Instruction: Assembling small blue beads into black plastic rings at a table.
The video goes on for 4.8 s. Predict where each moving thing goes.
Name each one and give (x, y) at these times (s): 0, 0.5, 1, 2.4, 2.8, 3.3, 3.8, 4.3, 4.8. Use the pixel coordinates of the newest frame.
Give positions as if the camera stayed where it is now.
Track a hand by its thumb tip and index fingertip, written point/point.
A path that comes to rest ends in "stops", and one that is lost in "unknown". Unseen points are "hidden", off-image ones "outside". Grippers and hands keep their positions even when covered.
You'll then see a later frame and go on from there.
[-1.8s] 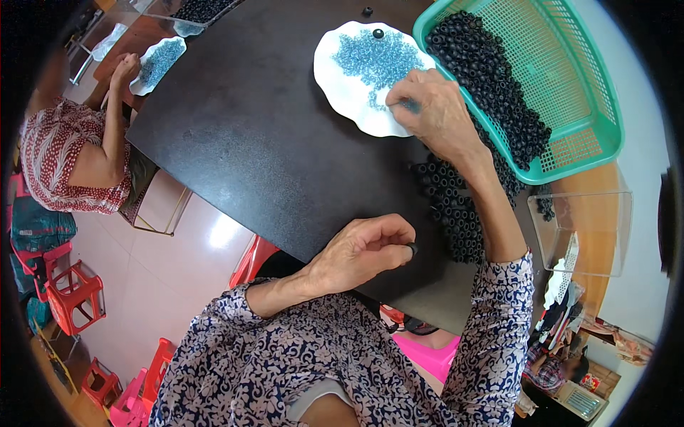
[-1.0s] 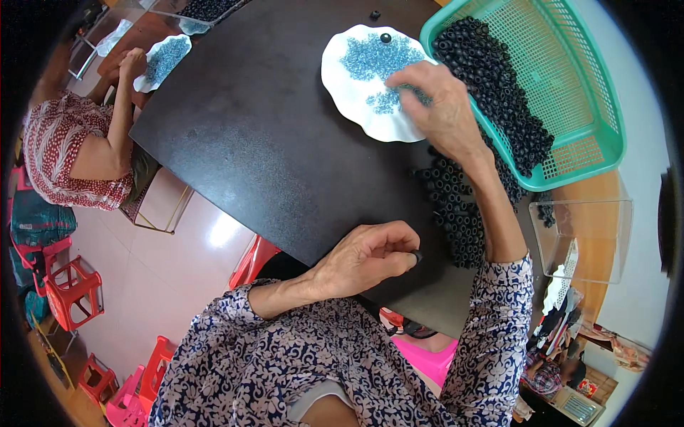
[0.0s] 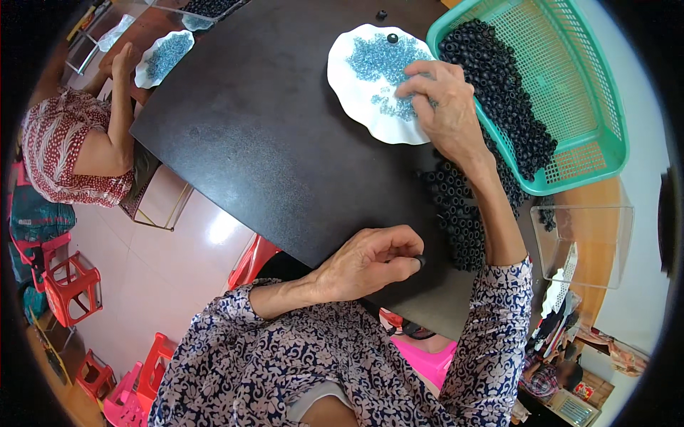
round black plastic bead: (421, 260) (416, 262) (405, 228) (403, 234) (406, 232) (404, 231) (407, 225) (410, 229) (411, 233)
small black plastic ring: hidden hidden hidden hidden hidden (495, 210) (426, 225) (419, 235) (417, 237)
left hand: (412, 267)/(414, 257) (407, 267)/(412, 258) (397, 230)/(406, 226) (400, 235)/(407, 232) (405, 233)/(409, 231) (403, 231)/(408, 229) (402, 225)/(410, 223) (407, 231)/(412, 225) (411, 239)/(413, 229)
right hand: (420, 95)/(407, 93) (396, 92)/(393, 83) (424, 230)/(430, 219) (441, 243)/(445, 235) (498, 214)/(499, 204) (492, 216)/(497, 206) (425, 235)/(432, 219) (420, 244)/(424, 232) (418, 245)/(419, 235)

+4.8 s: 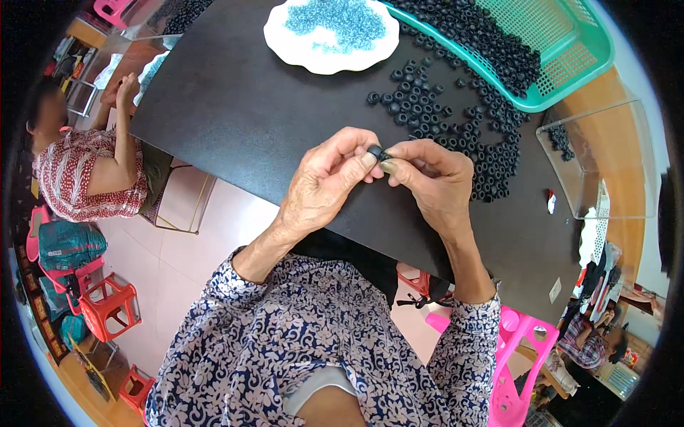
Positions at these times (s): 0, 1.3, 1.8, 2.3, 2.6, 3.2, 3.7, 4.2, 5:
round black plastic bead: (375, 153) (390, 179) (389, 171) (383, 175) (380, 170) hidden hidden hidden hidden
left hand: (372, 156)/(379, 151) (387, 176)/(399, 176) (380, 165)/(399, 162) (385, 173)/(399, 175) (372, 161)/(387, 164) (372, 167)/(385, 170) (372, 175)/(384, 174) (380, 187)/(389, 186) (384, 192)/(393, 190)
right hand: (387, 165)/(386, 154) (385, 185)/(390, 173) (393, 191)/(388, 153) (389, 183)/(386, 170) (384, 181)/(382, 164) (557, 141)/(554, 141) (503, 99)/(499, 89) (475, 75)/(474, 66) (483, 57)/(471, 50)

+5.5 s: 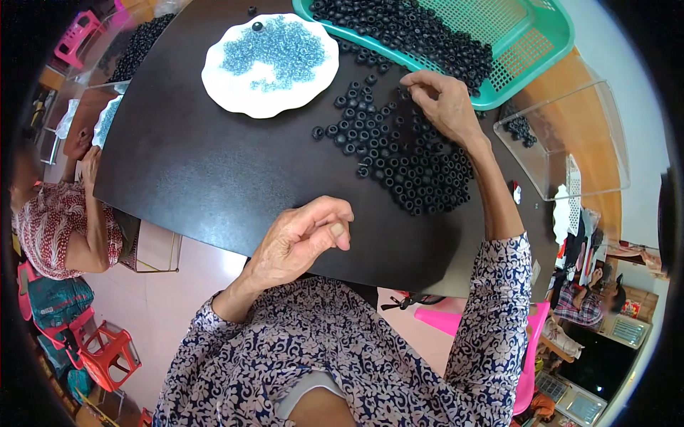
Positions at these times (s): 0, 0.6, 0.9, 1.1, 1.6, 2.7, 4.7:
round black plastic bead: hidden (398, 105) (358, 157) (343, 175) (333, 178) (332, 181) (304, 165)
left hand: (341, 227)/(352, 222) (340, 218)/(349, 212) (321, 178)/(346, 184) (322, 171)/(348, 176) (319, 174)/(342, 170) (328, 187)/(335, 180) (299, 167)/(311, 163)
right hand: (419, 89)/(411, 81) (404, 112)/(398, 96) (370, 169)/(359, 147) (351, 186)/(343, 163) (339, 189)/(336, 170) (351, 188)/(349, 180) (367, 182)/(370, 175)

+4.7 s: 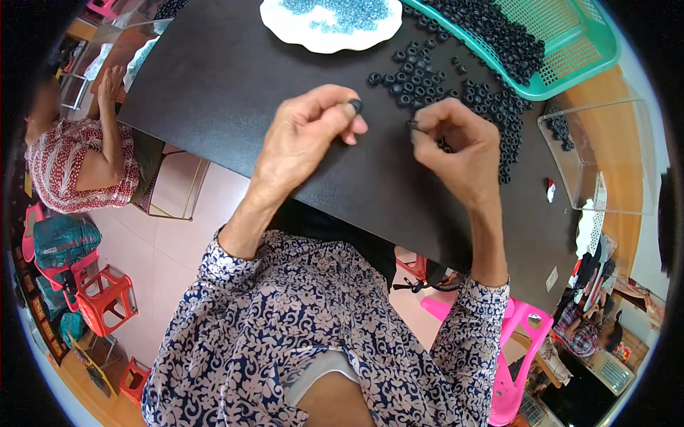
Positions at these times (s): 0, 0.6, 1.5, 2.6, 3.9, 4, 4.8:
round black plastic bead: (355, 106) (347, 108) (360, 133) (363, 136) (389, 122) (389, 123) (364, 116)
small black plastic ring: (413, 125) (418, 123) hidden hidden hidden hidden (417, 138)
tiny translucent blue bead: hidden hidden hidden hidden (397, 121) (397, 122) (369, 116)
left hand: (351, 105)/(362, 106) (332, 104)/(353, 103) (349, 132)/(365, 130) (349, 138)/(366, 134) (379, 120)/(394, 122) (380, 121)/(394, 122) (353, 114)/(373, 113)
right hand: (417, 136)/(422, 128) (431, 127)/(433, 120) (357, 5)/(346, 1) (341, 16)/(338, 11) (404, 126)/(401, 114) (403, 125)/(399, 115) (483, 112)/(475, 104)

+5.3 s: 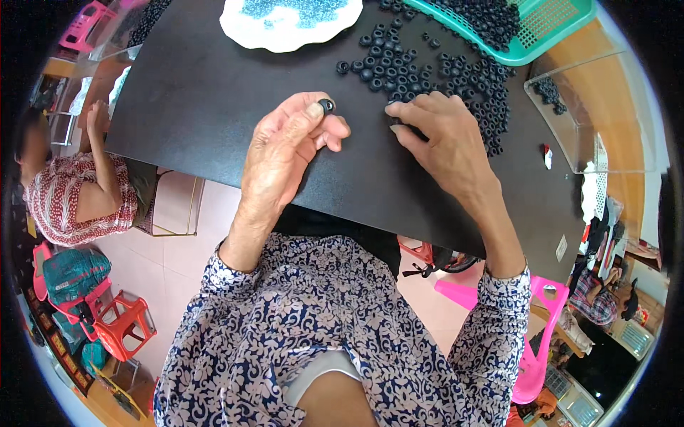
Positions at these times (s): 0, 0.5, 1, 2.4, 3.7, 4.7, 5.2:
round black plastic bead: (326, 106) (331, 109) (339, 114) (342, 141) (351, 135) hidden hidden
small black plastic ring: (394, 122) (393, 123) (361, 110) (348, 151) (356, 140) hidden hidden
left hand: (314, 103)/(335, 103) (320, 108)/(340, 103) (328, 112)/(346, 110) (338, 141)/(348, 136) (347, 133)/(364, 130) (352, 144)/(360, 144) (356, 152)/(364, 148)
right hand: (403, 129)/(399, 113) (403, 127)/(399, 113) (369, 124)/(369, 108) (353, 155)/(360, 144) (362, 159)/(358, 122) (515, 69)/(513, 65) (481, 44)/(477, 37)

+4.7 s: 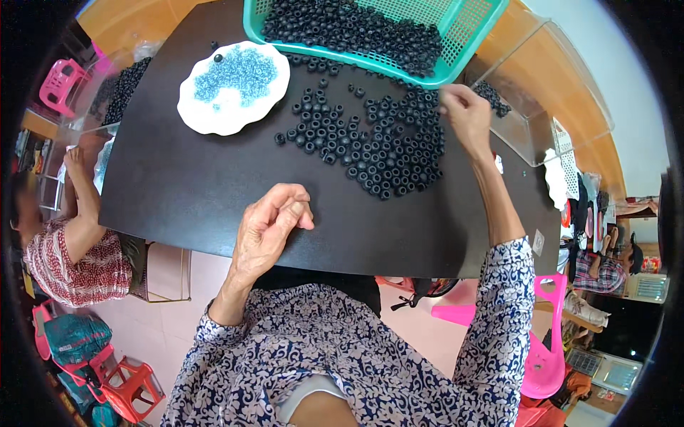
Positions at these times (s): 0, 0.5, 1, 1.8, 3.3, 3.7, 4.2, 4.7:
round black plastic bead: hidden hidden hidden (346, 126) (279, 191) (289, 196) (296, 196) (295, 200)
left hand: (299, 203)/(308, 201) (303, 210)/(311, 204) (303, 209)/(312, 205) (294, 189)/(306, 185) (272, 193)/(284, 190) (285, 201)/(292, 196) (292, 203)/(296, 198) (291, 204)/(295, 199)
right hand: (447, 91)/(445, 88) (410, 78)/(406, 72) (407, 82)/(401, 77) (352, 134)/(350, 116) (301, 137)/(290, 129) (249, 86)/(240, 85) (262, 69)/(252, 76) (267, 61)/(254, 70)

